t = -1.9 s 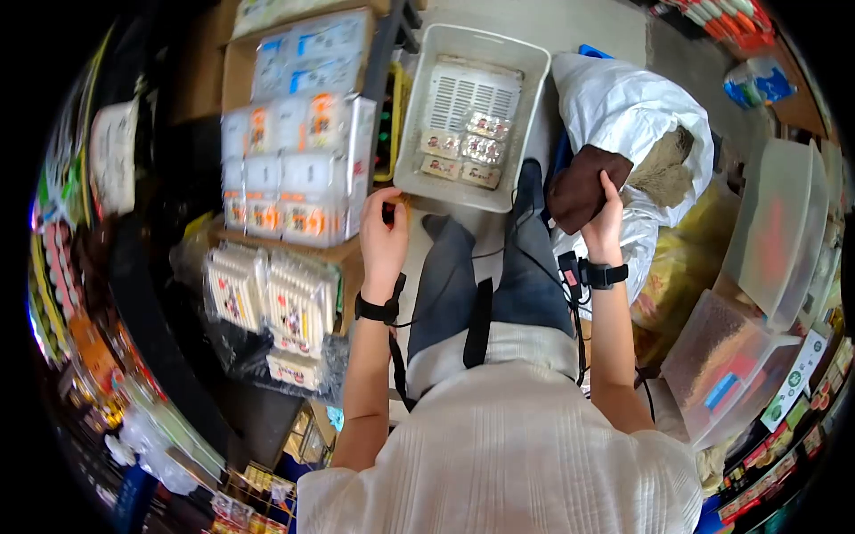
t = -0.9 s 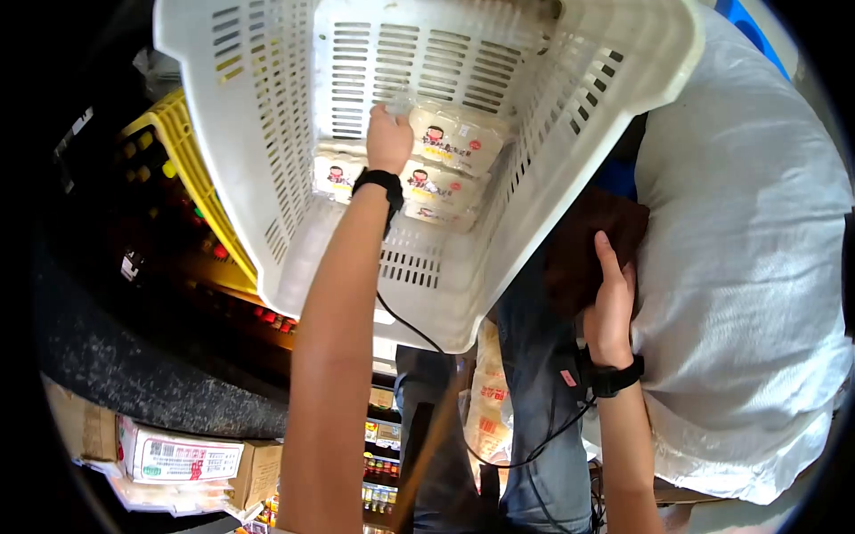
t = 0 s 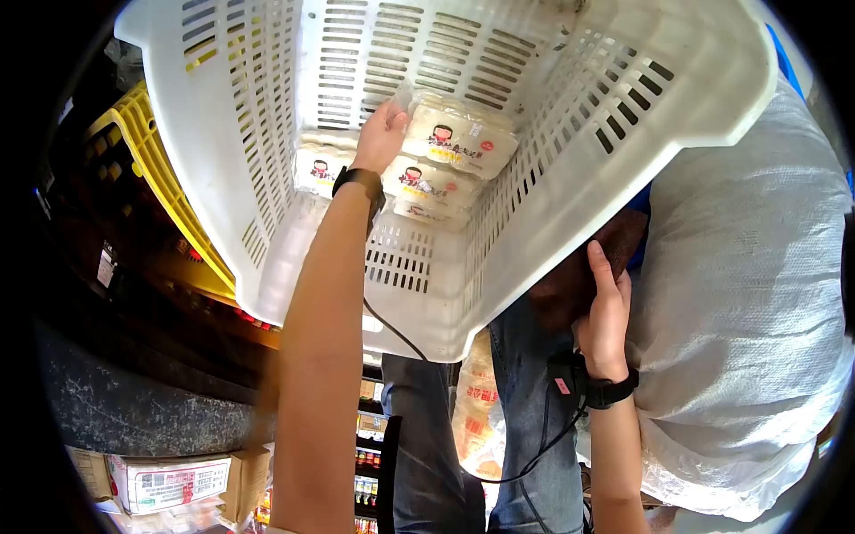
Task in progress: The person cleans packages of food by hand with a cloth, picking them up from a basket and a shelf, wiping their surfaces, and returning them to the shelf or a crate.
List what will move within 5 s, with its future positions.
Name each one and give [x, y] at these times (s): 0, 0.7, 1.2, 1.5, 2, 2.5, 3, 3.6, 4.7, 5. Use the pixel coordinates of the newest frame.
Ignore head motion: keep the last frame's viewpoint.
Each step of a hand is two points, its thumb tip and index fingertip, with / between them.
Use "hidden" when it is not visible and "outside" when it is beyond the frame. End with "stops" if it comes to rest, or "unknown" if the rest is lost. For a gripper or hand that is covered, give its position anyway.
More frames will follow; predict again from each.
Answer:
dark brown cloth: [585, 274] [585, 271] [605, 360] [415, 498] hidden outside outside outside [190, 533] [220, 531]
clear pack of white rice cakes: [460, 136] [463, 149] [385, 245] [290, 427] outside [219, 529] [207, 500] [200, 502] [210, 512] [203, 509]
left hand: [403, 112]/[399, 101] [447, 164]/[429, 117] [355, 299]/[342, 254] [268, 487]/[235, 440] outside outside/[217, 532] [217, 516]/[216, 502] [231, 516]/[205, 507] [230, 528]/[208, 509] [225, 517]/[206, 510]
right hand: [600, 242]/[582, 229] [599, 236]/[583, 226] [631, 354]/[616, 312] [407, 519]/[415, 471] outside outside outside outside/[213, 532] outside/[187, 531] [235, 533]/[232, 530]

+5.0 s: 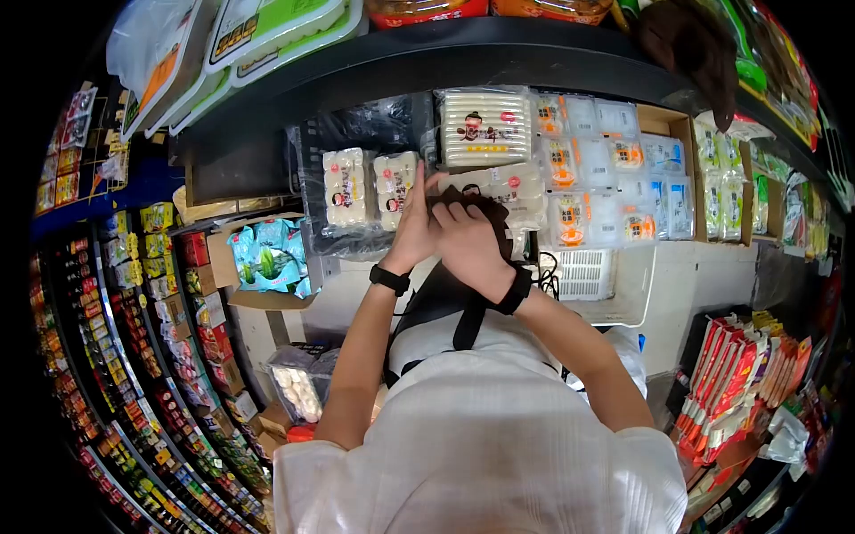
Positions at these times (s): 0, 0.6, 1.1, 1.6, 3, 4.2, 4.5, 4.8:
dark brown cloth: [474, 214] [529, 194] [477, 218] [597, 230] [580, 242] [490, 199] [532, 197] [595, 230]
left hand: [452, 214]/[419, 158] [465, 227]/[417, 158] [459, 221]/[431, 163] [469, 229]/[461, 169] [437, 201]/[408, 191] [443, 210]/[444, 211] [439, 206]/[443, 216] [445, 201]/[416, 169]
right hand: [446, 234]/[445, 228] [540, 211]/[522, 198] [463, 233]/[449, 223] [596, 237]/[590, 220] [580, 248]/[582, 231] [486, 214]/[482, 199] [530, 213]/[522, 198] [595, 219]/[595, 200]

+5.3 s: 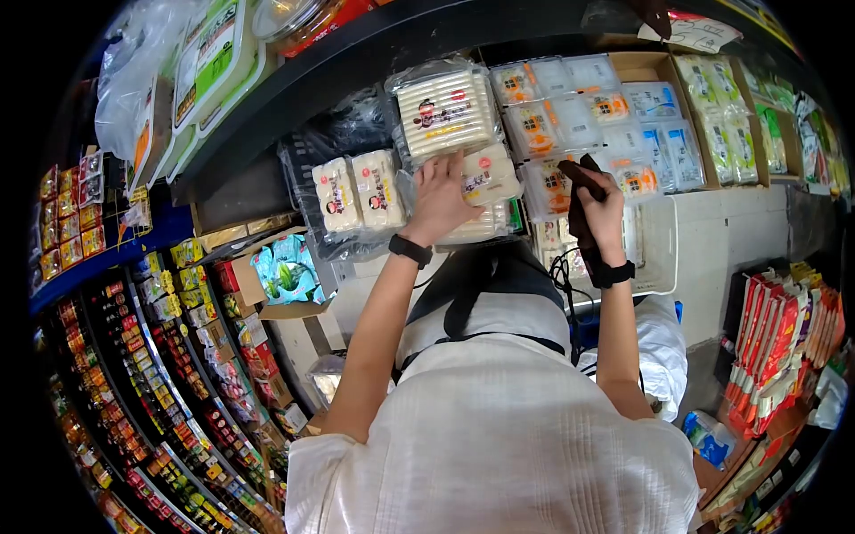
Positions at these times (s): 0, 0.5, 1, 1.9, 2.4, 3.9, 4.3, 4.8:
dark brown cloth: [583, 195] [535, 139] [400, 240] [558, 231] [556, 267] [622, 313] [611, 312] [607, 315]
clear pack of white rice cakes: [474, 178] [441, 179] [379, 171] [328, 187] [334, 187] hidden hidden hidden
clear pack of white rice cakes: hidden hidden hidden hidden hidden [596, 269] [578, 265] [576, 263]
left hand: [479, 206]/[462, 150] [433, 193]/[445, 162] [339, 192]/[398, 158] [344, 178]/[315, 174] [359, 194]/[323, 175] [592, 265]/[605, 259] [572, 268]/[586, 261] [577, 263]/[581, 263]
right hand: [583, 188]/[579, 167] [531, 134]/[528, 104] [424, 257]/[380, 248] [562, 214]/[568, 203] [561, 249]/[567, 241] [630, 312]/[630, 311] [617, 312]/[616, 312] [613, 315]/[611, 314]

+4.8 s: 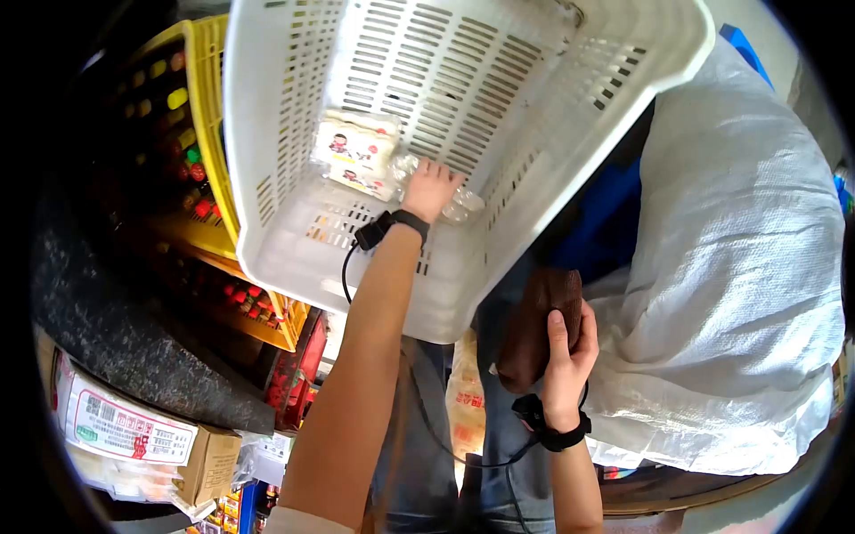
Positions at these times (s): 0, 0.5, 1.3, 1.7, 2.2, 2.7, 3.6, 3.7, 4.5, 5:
dark brown cloth: [538, 326] outside outside outside [163, 522] [151, 521] [174, 520] [174, 520] [157, 520] [193, 533]
clear pack of white rice cakes: [441, 184] [275, 302] outside [169, 528] [167, 522] [171, 508] [162, 500] [162, 495] [166, 508] [175, 517]
clear pack of white rice cakes: [452, 208] [308, 303] outside [154, 533] [155, 529] outside stops
left hand: [441, 182]/[451, 169] [345, 357]/[281, 323] outside [161, 524]/[147, 506] [174, 516]/[171, 505] [180, 507]/[183, 491] [185, 498]/[184, 483] [188, 493]/[185, 477] [186, 504]/[185, 494] [183, 514]/[181, 507]
right hand: [558, 312]/[562, 294] outside outside outside/[171, 533] [150, 518]/[139, 505] [162, 527]/[150, 521] [186, 525]/[182, 520] [184, 526]/[181, 521] [166, 528]/[164, 520] outside

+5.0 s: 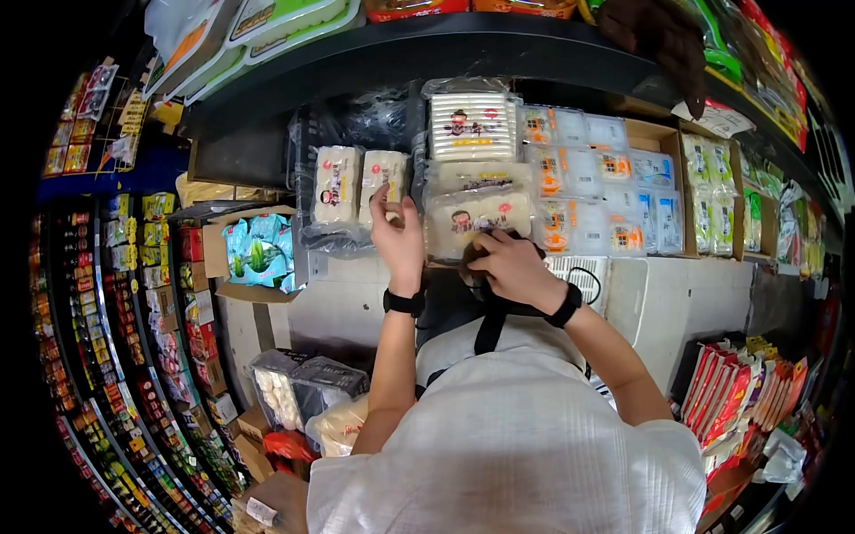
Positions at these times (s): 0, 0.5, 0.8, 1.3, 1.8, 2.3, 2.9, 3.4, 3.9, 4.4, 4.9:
dark brown cloth: [489, 256] [559, 233] [590, 225] [456, 171] [521, 236] [559, 252] [568, 224] [554, 200] [575, 224] [562, 223] [562, 207]
clear pack of white rice cakes: [481, 220] [488, 220] [486, 214] [440, 217] [344, 185] [381, 182] stops
clear pack of white rice cakes: [481, 179] [481, 179] [481, 179] [481, 179] [481, 179] [481, 179] [483, 194] [485, 194] [501, 205] [509, 231] [500, 192]
left hand: [413, 198]/[396, 185] [502, 249]/[500, 193] [492, 242]/[487, 187] [396, 198]/[449, 175] [347, 168]/[338, 154] [401, 188]/[368, 158] [457, 193]/[438, 184] [466, 203]/[445, 204] [489, 206]/[457, 187] [502, 202]/[472, 160] [459, 224]/[436, 183]
right hand: [493, 275]/[476, 265] [565, 250]/[555, 225] [592, 229]/[588, 197] [474, 207]/[437, 175] [530, 233]/[515, 209] [567, 243]/[565, 219] [573, 216]/[582, 186] [553, 186]/[546, 164] [582, 215]/[578, 187] [542, 210]/[534, 175] [566, 169]/[542, 171]

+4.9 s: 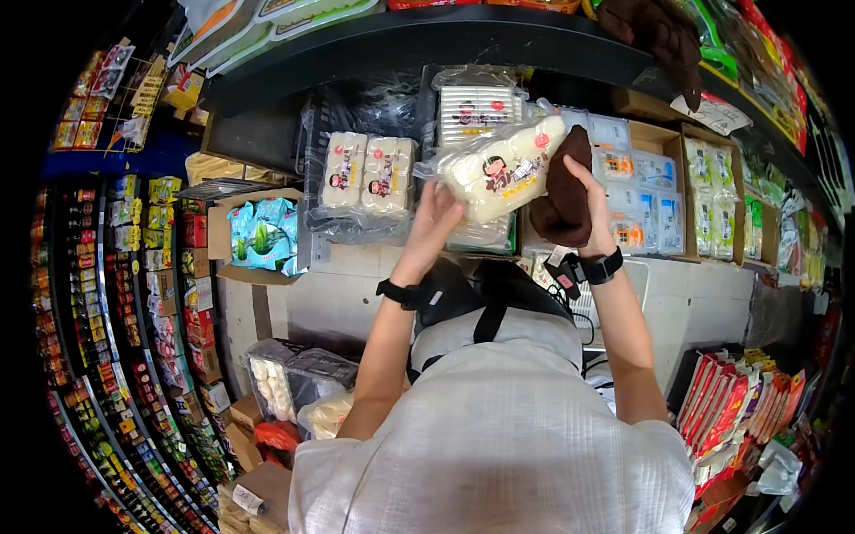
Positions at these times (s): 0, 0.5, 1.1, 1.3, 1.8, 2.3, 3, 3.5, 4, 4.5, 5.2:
dark brown cloth: [564, 191] [576, 165] [459, 176] [507, 143] [456, 208] [513, 238] [549, 192] [562, 216] [552, 238] [550, 386] [524, 455]
clear pack of white rice cakes: [504, 167] [472, 169] [490, 157] [462, 171] [464, 160] [474, 192] [328, 168] [350, 167] stops
left hand: [463, 202]/[443, 165] [424, 167]/[448, 155] [407, 166]/[438, 146] [401, 164]/[432, 142] [422, 171]/[451, 166] [433, 191]/[438, 172] [318, 177]/[324, 166] [365, 185]/[355, 183] [320, 191]/[327, 189] [461, 222]/[484, 209] outside
right hand: [568, 154]/[546, 158] [575, 142]/[591, 132] [477, 220]/[451, 191] [518, 189]/[494, 150] [484, 241]/[449, 223] [517, 183]/[514, 166] [568, 186]/[566, 166] [582, 214]/[583, 195] [571, 236]/[576, 222] [563, 392]/[573, 384] [537, 459]/[541, 457]

